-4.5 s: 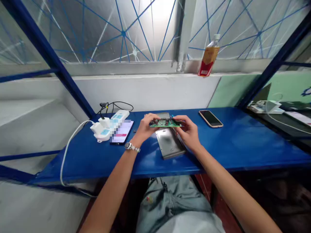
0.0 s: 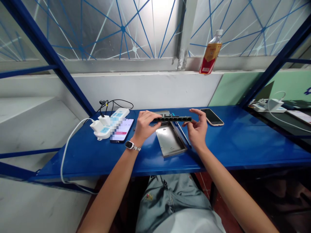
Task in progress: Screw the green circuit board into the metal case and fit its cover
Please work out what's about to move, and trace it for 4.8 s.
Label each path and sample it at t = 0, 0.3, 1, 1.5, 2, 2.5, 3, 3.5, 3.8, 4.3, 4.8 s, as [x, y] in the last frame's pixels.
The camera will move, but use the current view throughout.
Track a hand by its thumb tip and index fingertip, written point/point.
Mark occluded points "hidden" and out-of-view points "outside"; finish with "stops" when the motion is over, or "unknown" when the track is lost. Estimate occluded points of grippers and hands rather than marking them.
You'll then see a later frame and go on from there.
green circuit board: [173, 119] [171, 117] [163, 120] [164, 119] [164, 119] [166, 121] [164, 116] [163, 119] [165, 120] [164, 123] [159, 125]
left hand: [159, 120]/[161, 119] [161, 120]/[162, 119] [157, 114]/[151, 108] [145, 106]/[151, 113] [146, 108]/[146, 119] [148, 111]/[147, 124] [148, 110]/[148, 115] [147, 109]/[144, 111] [158, 117]/[158, 110] [158, 116]/[160, 114] [158, 117]/[159, 116]
right hand: [188, 121]/[191, 111] [187, 124]/[187, 112] [179, 117]/[182, 122] [178, 119]/[182, 126] [178, 120]/[182, 127] [181, 119]/[183, 125] [185, 117]/[180, 120] [171, 134]/[173, 125] [168, 138]/[169, 134] [164, 140]/[163, 136] [161, 143]/[158, 133]

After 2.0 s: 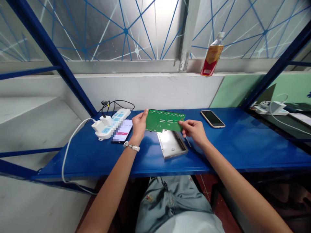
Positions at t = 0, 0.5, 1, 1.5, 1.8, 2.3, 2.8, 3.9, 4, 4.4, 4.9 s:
green circuit board: [165, 120] [167, 122] [165, 117] [164, 120] [166, 121] [165, 125] [160, 126] [165, 123] [165, 123] [164, 128] [167, 131]
left hand: [148, 109]/[147, 120] [149, 112]/[148, 125] [149, 111]/[149, 116] [148, 110]/[146, 112] [160, 118]/[159, 112] [159, 117]/[161, 115] [160, 118]/[160, 117] [156, 114]/[158, 121] [156, 114]/[158, 121] [161, 119]/[160, 123] [166, 125]/[167, 123]
right hand: [179, 121]/[183, 129] [182, 120]/[184, 126] [186, 118]/[181, 121] [172, 135]/[174, 127] [169, 139]/[170, 135] [165, 141]/[164, 137] [161, 144]/[159, 134] [170, 122]/[174, 127] [170, 121]/[174, 128] [167, 128]/[170, 141] [157, 143]/[169, 153]

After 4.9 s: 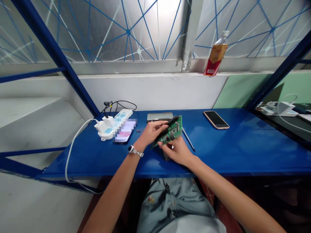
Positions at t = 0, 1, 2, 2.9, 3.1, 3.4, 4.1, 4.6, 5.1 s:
green circuit board: [169, 132] [167, 128] [168, 124] [171, 129] [168, 127] [166, 127] [168, 122] [162, 130] [166, 124]
left hand: [168, 126]/[170, 123] [164, 120]/[166, 121] [162, 121]/[162, 116] [167, 126]/[164, 124] [167, 124]/[164, 122] [168, 125]/[164, 126] [167, 129]/[165, 130] [163, 121]/[162, 128] [165, 123]/[164, 127]
right hand: [159, 144]/[171, 155] [165, 137]/[168, 139] [175, 128]/[175, 133] [168, 134]/[165, 135] [168, 131]/[167, 133] [170, 132]/[172, 129] [169, 126]/[168, 128] [169, 129]/[164, 127] [167, 127]/[169, 126]

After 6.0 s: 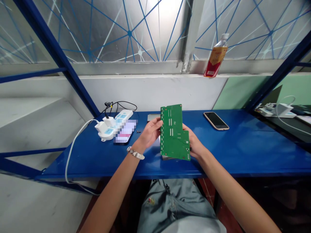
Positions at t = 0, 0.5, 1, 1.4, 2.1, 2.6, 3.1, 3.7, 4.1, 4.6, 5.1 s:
green circuit board: [174, 132] [167, 129] [163, 129] [163, 126] [155, 132] [152, 134] [161, 130] [167, 141] [171, 143] stops
left hand: [163, 122]/[165, 120] [166, 124]/[168, 119] [161, 123]/[169, 121] [157, 117]/[161, 119] [154, 116]/[156, 122] [156, 118]/[156, 121] [153, 116]/[153, 115] [163, 128]/[161, 126] [164, 130]/[163, 128] stops
right hand: [173, 135]/[172, 128] [167, 131]/[172, 130] [169, 132]/[170, 128] [173, 133]/[176, 132] [153, 156]/[159, 145] [151, 159]/[155, 145] [168, 141]/[168, 134] [175, 141]/[180, 145] [177, 141]/[183, 145] [180, 143]/[182, 142] [178, 144]/[183, 142]

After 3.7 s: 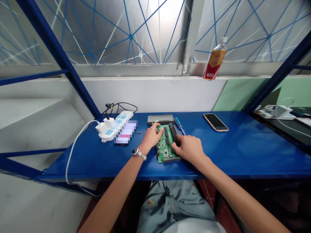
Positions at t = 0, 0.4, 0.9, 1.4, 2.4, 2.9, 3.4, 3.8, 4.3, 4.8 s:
open metal case: [172, 157] [172, 157] [172, 157] [172, 157] [172, 157] [172, 146] [169, 147] [170, 147] [172, 146] [169, 144]
left hand: [163, 129]/[162, 127] [164, 131]/[163, 129] [163, 132]/[163, 129] [162, 132]/[163, 129] [160, 130]/[161, 128] [157, 129]/[161, 130] stops
right hand: [175, 142]/[180, 146] [177, 142]/[183, 146] [180, 144]/[182, 143] [178, 145]/[183, 143] [181, 150]/[183, 145] [178, 149]/[183, 146] [169, 142]/[172, 142] [170, 141]/[174, 143] [178, 140]/[179, 135] [180, 143]/[179, 134]

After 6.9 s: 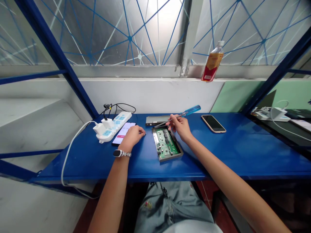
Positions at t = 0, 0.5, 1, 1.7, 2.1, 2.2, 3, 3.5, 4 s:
blue-handled screwdriver: [178, 116] [178, 120] [179, 120] [181, 119] [182, 119] [182, 119] [185, 115] [172, 100] [169, 108]
small screw: hidden hidden [153, 128] [156, 124] [156, 123] [156, 124] [159, 124] hidden hidden
left hand: [143, 134]/[145, 135] [147, 134]/[148, 135] [153, 129]/[153, 130] [157, 126]/[155, 125] [157, 125]/[155, 124] [157, 125]/[155, 124] [159, 126]/[158, 125] [167, 124]/[168, 121] [166, 126]/[167, 127]
right hand: [170, 114]/[169, 121] [171, 117]/[169, 123] [173, 115]/[170, 122] [178, 114]/[175, 120] [178, 114]/[175, 120] [178, 114]/[175, 120] [180, 110]/[176, 118] [167, 107]/[170, 114] [165, 114]/[171, 121]

